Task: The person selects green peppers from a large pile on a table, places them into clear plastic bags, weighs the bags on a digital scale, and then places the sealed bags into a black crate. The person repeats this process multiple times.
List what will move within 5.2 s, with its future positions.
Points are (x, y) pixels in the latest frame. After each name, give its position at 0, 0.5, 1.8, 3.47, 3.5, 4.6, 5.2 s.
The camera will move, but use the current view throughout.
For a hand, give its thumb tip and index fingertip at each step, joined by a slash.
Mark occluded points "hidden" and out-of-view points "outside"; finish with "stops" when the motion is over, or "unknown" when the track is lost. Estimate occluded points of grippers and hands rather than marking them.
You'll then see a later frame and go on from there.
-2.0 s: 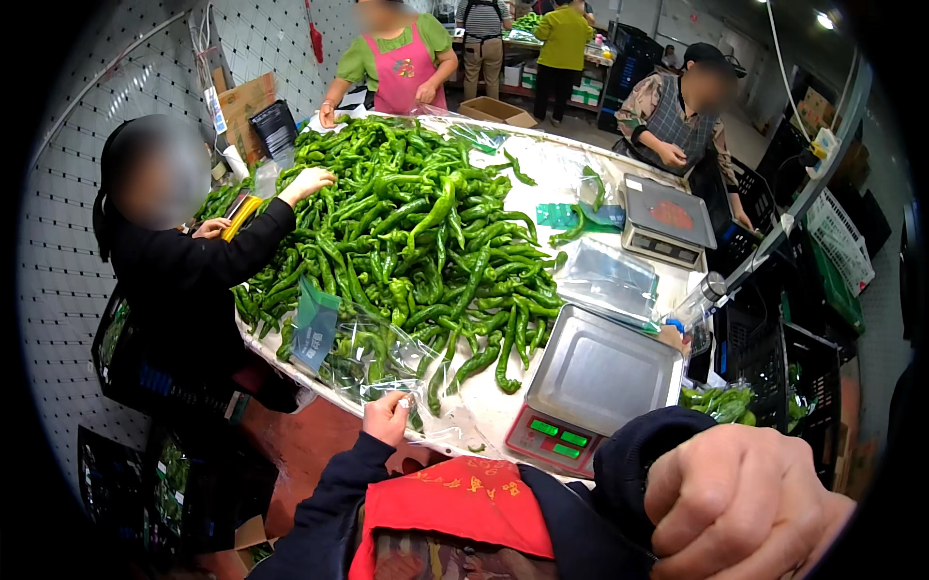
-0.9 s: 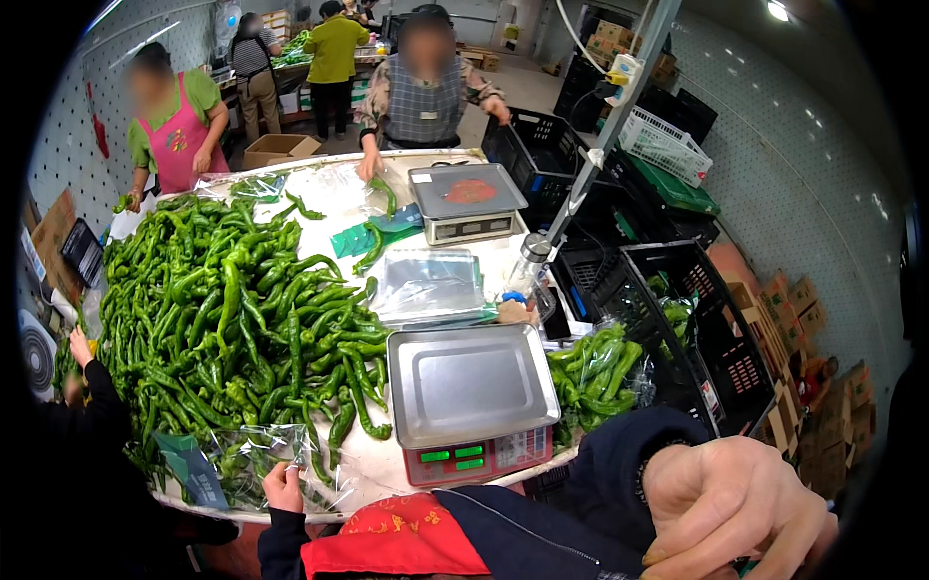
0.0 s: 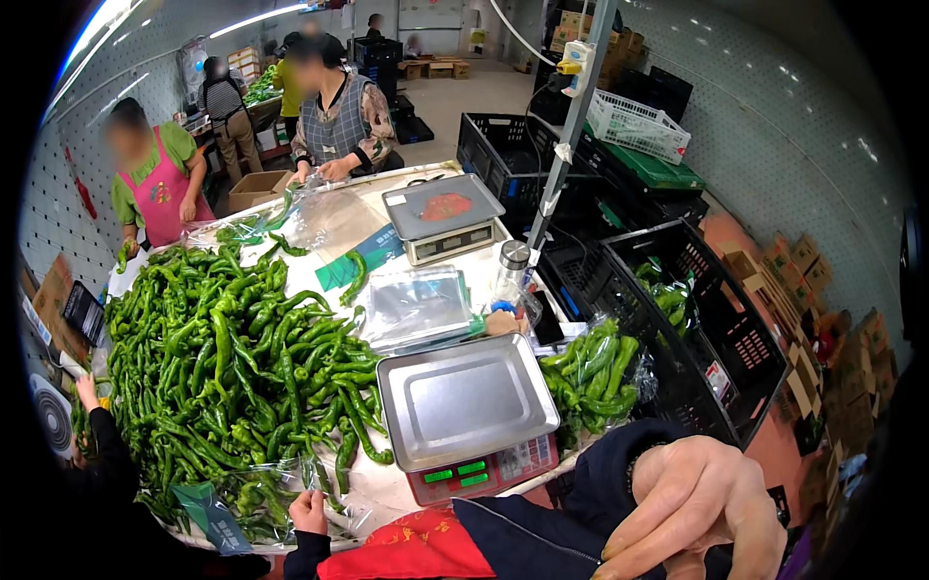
clear plastic bag with blue-green label: (258, 503) (254, 489) (248, 505) (216, 508) stops
handful of green peppers: hidden hidden hidden hidden hidden (306, 296) (328, 457)
left hand: (317, 492)/(324, 501) (328, 482)/(327, 484) (290, 502)/(303, 511) (277, 501)/(282, 502) (277, 502)/(282, 502) (255, 500)/(265, 500) (243, 485)/(253, 483)
right hand: outside (679, 270)/(690, 188) unknown

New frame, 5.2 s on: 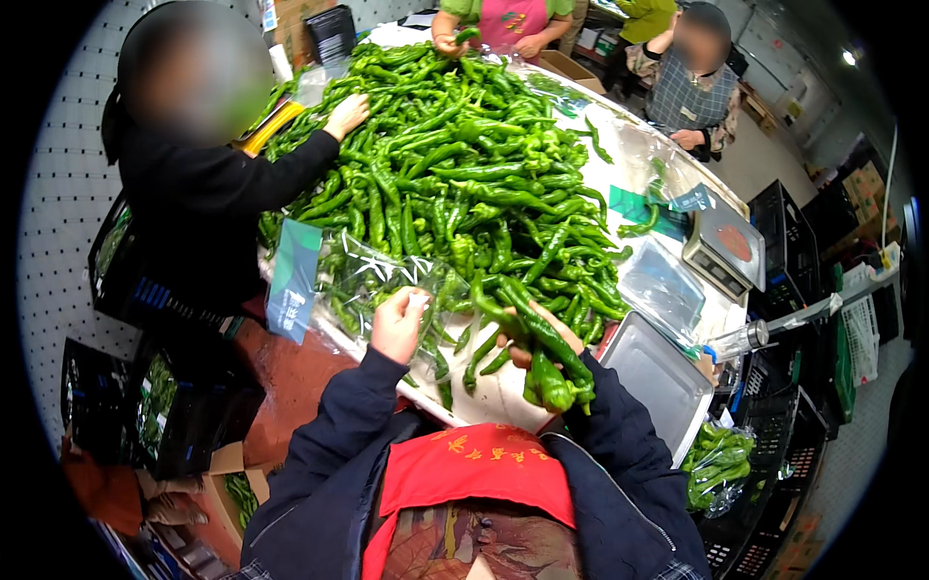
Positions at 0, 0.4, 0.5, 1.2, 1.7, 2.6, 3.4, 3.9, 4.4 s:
clear plastic bag with blue-green label: (360, 290) (368, 297) (386, 289) (412, 283) (441, 292) (514, 300) (530, 297) (552, 292) (552, 281)
handful of green peppers: (540, 345) (516, 392) (511, 399) (510, 411) (505, 424) (517, 422) (525, 390) (550, 359) (540, 329)
left hand: (420, 294)/(429, 299) (439, 306)/(438, 302) (459, 319)/(454, 310) (497, 292)/(490, 290) (503, 315)/(507, 305) (549, 365)/(552, 364) (560, 391)/(565, 386) (559, 404)/(570, 398) (565, 392)/(575, 383)
right hand: (536, 300)/(506, 314) (500, 343)/(479, 353) (488, 348)/(469, 347) (500, 382)/(513, 335) (494, 384)/(510, 348) (510, 401)/(526, 347) (539, 373)/(533, 343) (550, 374)/(543, 346) (527, 365)/(545, 323)

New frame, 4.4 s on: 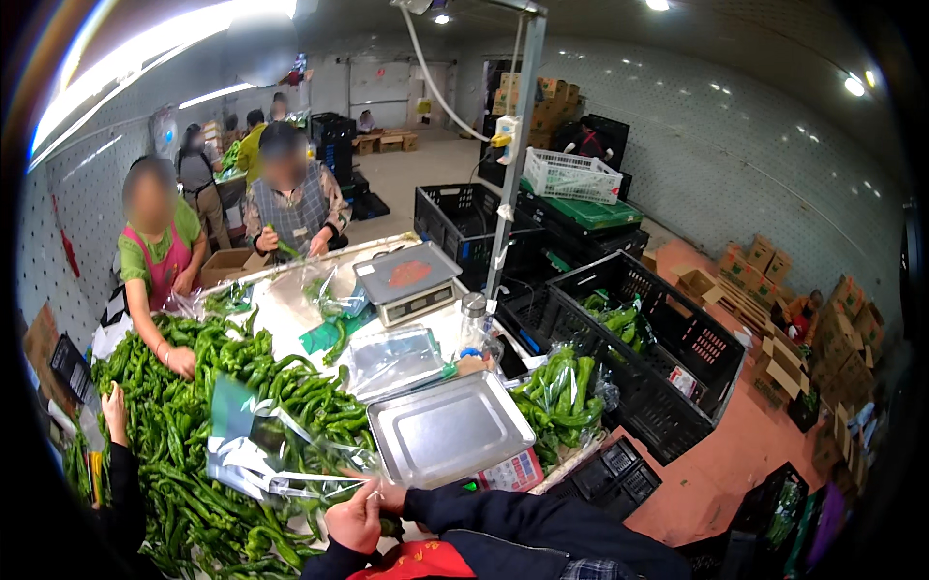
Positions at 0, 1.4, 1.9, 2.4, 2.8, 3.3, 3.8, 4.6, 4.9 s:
clear plastic bag with blue-green label: (287, 452) (264, 485) (275, 504) (254, 496) (274, 516) (286, 519) (281, 515) (295, 525) (293, 522)
handful of green peppers: (334, 478) (322, 493) (316, 515) (294, 518) (310, 530) (319, 528) (303, 521) (311, 528) (303, 531)
left hand: (375, 498)/(375, 488) (364, 515)/(353, 498) (376, 518)/(369, 502) (381, 517)/(376, 502) (360, 524)/(366, 512) (390, 528)/(393, 512) (369, 521)/(374, 509) (389, 524)/(390, 510) (385, 526)/(388, 511)
right hand: (352, 505)/(336, 472) (357, 495)/(344, 492) (350, 508)/(337, 506) (304, 491)/(288, 485) (333, 525)/(331, 509) (362, 536)/(339, 514) (346, 518)/(333, 488) (381, 536)/(358, 528) (350, 539)/(329, 529)

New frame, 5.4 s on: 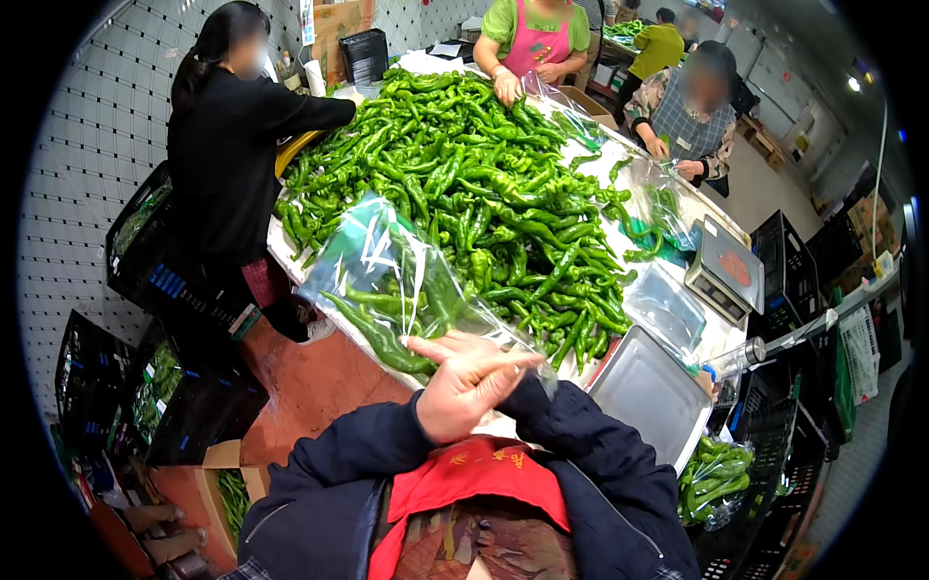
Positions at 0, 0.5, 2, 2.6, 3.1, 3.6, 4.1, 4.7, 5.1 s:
clear plastic bag with blue-green label: (399, 290) (419, 326) (405, 329) (398, 323) (401, 317) (419, 323) stops
handful of green peppers: (399, 319) (398, 333) (393, 344) (393, 344) (391, 330) (398, 330) stops
green pepper: hidden hidden (543, 377) (501, 360) (408, 309) hidden hidden hidden hidden
long green pepper: hidden hidden hidden hidden hidden hidden (530, 211) (587, 366) (450, 346)
left hand: (516, 372)/(536, 356) (460, 332)/(476, 336) (485, 346)/(489, 333) (490, 353)/(490, 341) (505, 362)/(510, 352) (480, 337)/(490, 337) (487, 337)/(497, 337) (493, 335)/(502, 327) (514, 357)/(515, 349)
right hand: (440, 379)/(417, 345) (513, 301)/(508, 302) (571, 381)/(571, 361) (514, 366)/(507, 349) (451, 314)/(441, 304) (529, 316)/(520, 318) (549, 223)/(552, 201) (641, 390)/(626, 383) (526, 377)/(513, 375)

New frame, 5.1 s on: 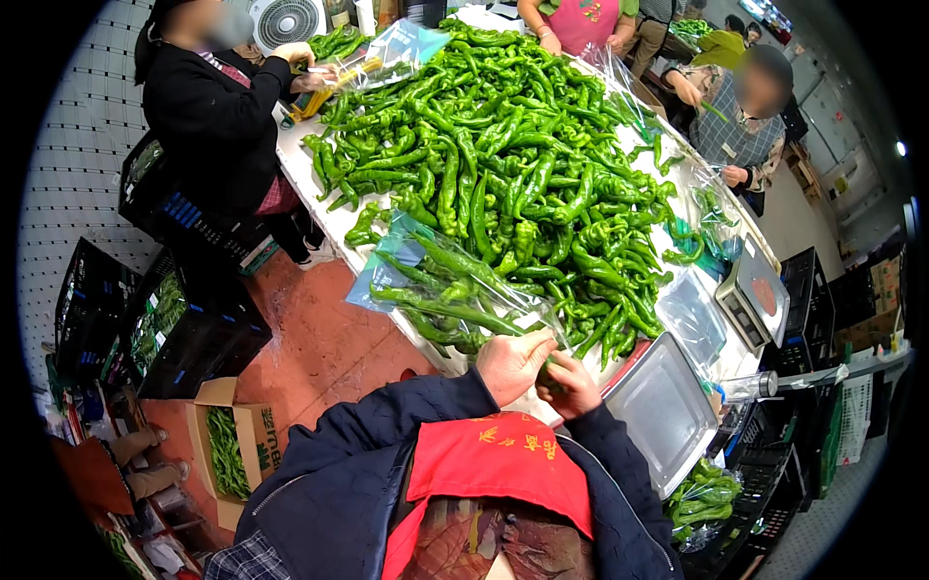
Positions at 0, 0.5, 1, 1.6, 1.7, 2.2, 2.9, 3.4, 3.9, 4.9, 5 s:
clear plastic bag with blue-green label: (447, 290) (451, 293) (449, 285) (450, 287) (450, 285) (447, 290) (434, 292) (425, 288) (434, 284) (449, 292) (448, 292)
long green pepper: (479, 319) (432, 293) (417, 281) (420, 275) (427, 281) (418, 293) hidden hidden hidden hidden hidden
green pepper: hidden hidden hidden (621, 248) (616, 298) (550, 382) (548, 354) (440, 280) (447, 264) hidden hidden
left hand: (549, 346)/(549, 336) (524, 343)/(534, 337) (508, 312)/(511, 312) (513, 307)/(517, 305) (515, 307)/(517, 307) (530, 335)/(532, 326) (523, 326)/(528, 312) (538, 347)/(543, 332) (505, 330)/(514, 317) (514, 312)/(518, 309) (514, 312)/(518, 309)
right hand: (553, 367)/(539, 362) (458, 320)/(462, 290) (576, 259)/(576, 251) (617, 301)/(619, 288) (640, 355)/(636, 342) (566, 393)/(554, 378) (561, 394)/(557, 373) (479, 313)/(470, 289) (508, 321)/(500, 304) (574, 192)/(573, 170) (582, 194)/(585, 171)

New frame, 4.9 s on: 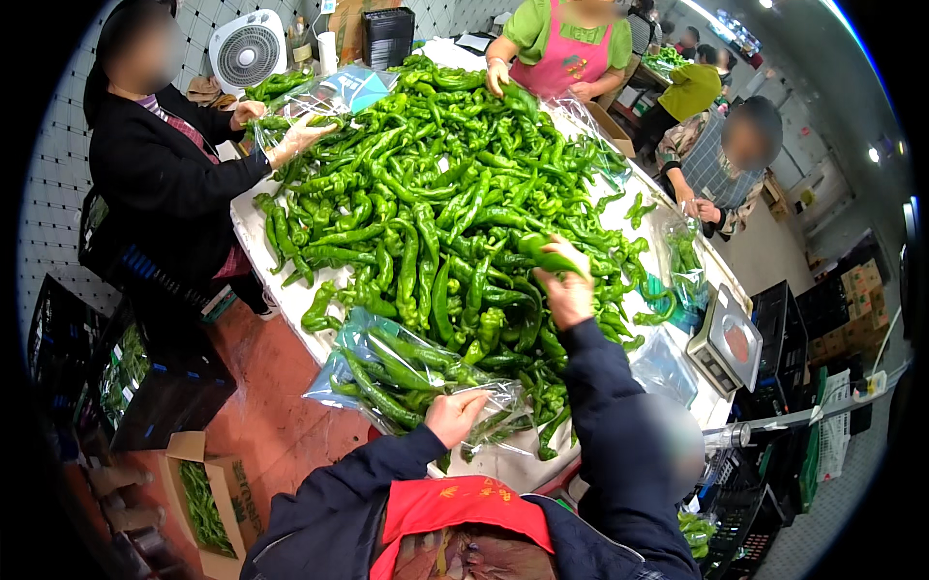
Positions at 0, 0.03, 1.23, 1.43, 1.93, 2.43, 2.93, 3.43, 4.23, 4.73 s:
clear plastic bag with blue-green label: (414, 380) (412, 380) (408, 396) (401, 395) (401, 394) (401, 396) (401, 384) (409, 378) (402, 381) (402, 395)
green pepper: (552, 257) (565, 261) (531, 475) (554, 462) (448, 414) (413, 406) hidden hidden hidden hidden
slender green pepper: hidden hidden hidden hidden hidden hidden hidden hidden (568, 472) (472, 425)
left hand: (482, 400)/(486, 394) (482, 400)/(486, 394) (499, 436)/(503, 422) (497, 439)/(501, 426) (512, 450)/(515, 435) (515, 454)/(521, 437) (482, 428)/(491, 416) (496, 422)/(499, 413) (498, 420)/(502, 414) (512, 454)/(515, 442)
right hand: (545, 274)/(545, 252) (555, 279)/(559, 256) (563, 487)/(549, 465) (586, 482)/(573, 459) (485, 435)/(474, 409) (452, 421)/(439, 400) (465, 433)/(461, 418) (478, 333)/(481, 308) (600, 501)/(587, 464) (505, 468)/(496, 435)

